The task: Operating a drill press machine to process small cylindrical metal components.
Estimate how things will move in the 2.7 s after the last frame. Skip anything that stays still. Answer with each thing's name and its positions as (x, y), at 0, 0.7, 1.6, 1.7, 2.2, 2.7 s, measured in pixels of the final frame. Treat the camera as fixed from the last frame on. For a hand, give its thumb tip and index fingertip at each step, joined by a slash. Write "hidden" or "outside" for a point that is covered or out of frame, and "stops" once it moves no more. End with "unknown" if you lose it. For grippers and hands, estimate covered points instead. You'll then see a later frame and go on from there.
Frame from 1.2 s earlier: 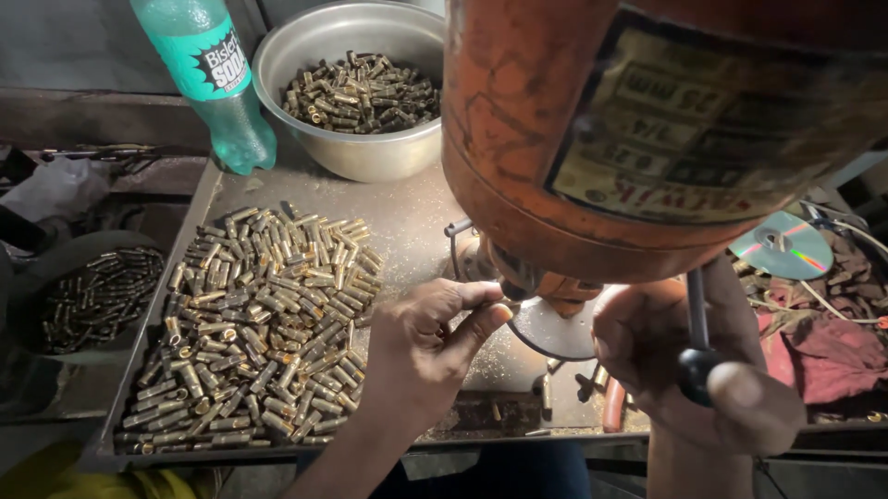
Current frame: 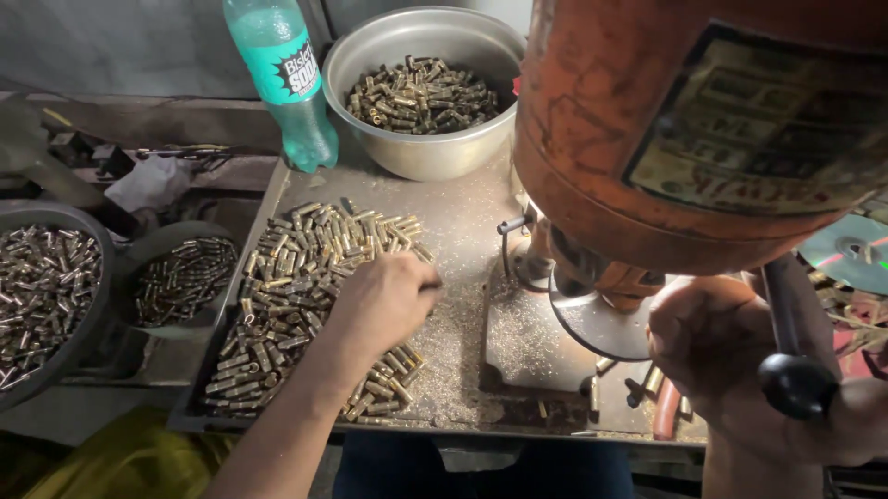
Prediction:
drill press feed lever with black knob: (791, 366) (792, 375) (766, 366) (792, 372) (808, 369) (802, 371)
left hand: (433, 285)/(436, 279) (539, 312)/(538, 290) (555, 310)/(551, 290) (553, 309)/(551, 285) (447, 283)/(447, 282) (429, 288)/(426, 288)
right hand: (743, 336)/(714, 249) outside/(722, 285) (772, 369)/(722, 246) outside/(748, 251) outside/(752, 265) outside/(743, 297)

